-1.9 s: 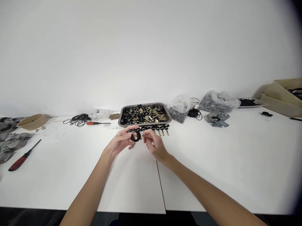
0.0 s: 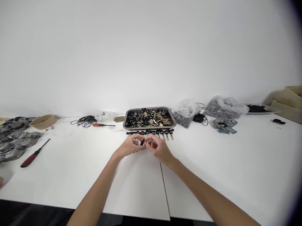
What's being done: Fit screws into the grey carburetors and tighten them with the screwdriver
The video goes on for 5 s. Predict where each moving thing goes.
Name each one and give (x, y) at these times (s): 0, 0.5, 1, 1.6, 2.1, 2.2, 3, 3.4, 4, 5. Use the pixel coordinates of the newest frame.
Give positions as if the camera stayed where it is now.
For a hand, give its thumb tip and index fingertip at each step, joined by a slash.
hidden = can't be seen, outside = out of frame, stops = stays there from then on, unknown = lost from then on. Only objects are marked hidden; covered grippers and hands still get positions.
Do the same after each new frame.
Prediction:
left hand: (147, 148)/(145, 141) (147, 148)/(145, 138) (146, 149)/(146, 141) (146, 149)/(146, 142) (147, 150)/(146, 143) (147, 150)/(146, 143) (145, 145)/(146, 137) (144, 142)/(146, 138) (144, 143)/(148, 140) (143, 139)/(146, 145)
right hand: (145, 144)/(146, 143) (146, 141)/(145, 141) (145, 142)/(144, 142) (145, 142)/(145, 143) (147, 142)/(146, 143) (147, 141)/(146, 143) (149, 138)/(146, 136) (148, 139)/(145, 137) (147, 140)/(145, 139) (147, 140)/(145, 140)

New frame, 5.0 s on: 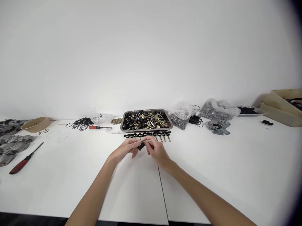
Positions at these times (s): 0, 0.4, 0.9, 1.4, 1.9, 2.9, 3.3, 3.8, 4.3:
black C-shaped plastic carburetor float: (141, 146) (142, 143) (140, 142) (139, 140) (135, 138) (133, 138) (140, 141) (141, 140) (142, 139)
left hand: (141, 141)/(144, 148) (143, 143)/(146, 143) (143, 146)/(143, 138) (140, 144)/(143, 135) (141, 140)/(132, 136) (140, 137)/(130, 137) (147, 142)/(137, 141) (147, 143)/(137, 139) (146, 143)/(138, 138)
right hand: (145, 142)/(143, 142) (145, 143)/(143, 142) (147, 143)/(143, 138) (147, 145)/(143, 141) (148, 145)/(143, 141) (147, 146)/(143, 141) (144, 148)/(145, 135) stops

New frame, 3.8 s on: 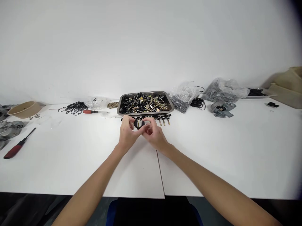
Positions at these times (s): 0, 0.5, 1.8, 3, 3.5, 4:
black C-shaped plastic carburetor float: (139, 124) (140, 123) (145, 127) (146, 129) (144, 128) (140, 127)
left hand: (145, 126)/(134, 122) (144, 126)/(135, 121) (139, 123)/(146, 126) (142, 124)/(146, 128) (140, 126)/(136, 113) (141, 131)/(141, 120)
right hand: (141, 131)/(143, 121) (143, 128)/(143, 119) (141, 129)/(147, 120) (143, 128)/(148, 114) (144, 128)/(147, 115) (146, 131)/(139, 122)

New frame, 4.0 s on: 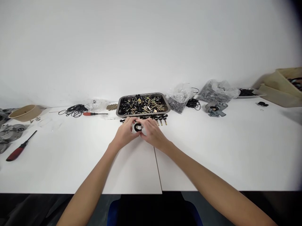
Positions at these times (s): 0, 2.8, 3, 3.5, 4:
black C-shaped plastic carburetor float: (138, 127) (22, 148) (22, 148) (22, 148) hidden
right hand: (144, 131)/(137, 122) (145, 127)/(142, 124) (145, 127)/(141, 124) (144, 126)/(141, 124) (145, 129)/(141, 130)

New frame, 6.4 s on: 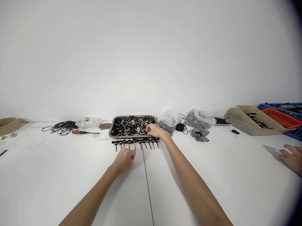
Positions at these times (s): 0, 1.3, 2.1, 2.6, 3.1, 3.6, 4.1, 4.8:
right hand: (147, 130)/(149, 131) (137, 129)/(135, 131) (143, 131)/(134, 127) (142, 132)/(134, 129) (139, 132)/(134, 128) (141, 132)/(136, 131) (140, 132)/(136, 133) (146, 122)/(144, 120)

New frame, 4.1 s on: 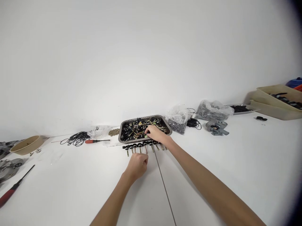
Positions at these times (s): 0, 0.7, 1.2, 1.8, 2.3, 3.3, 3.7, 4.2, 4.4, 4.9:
left hand: (139, 165)/(142, 165) (140, 166)/(143, 166) (140, 166)/(143, 166) (140, 166)/(143, 166) (140, 166)/(143, 166) (143, 171)/(146, 169) (142, 170)/(145, 169) stops
right hand: (148, 134)/(145, 135) (153, 123)/(150, 121) (151, 127)/(148, 128) (149, 136)/(149, 137) (155, 125)/(155, 126) (158, 124)/(157, 124) (147, 127)/(148, 132) (144, 133)/(147, 138) (145, 133)/(146, 137) (144, 133)/(142, 124)

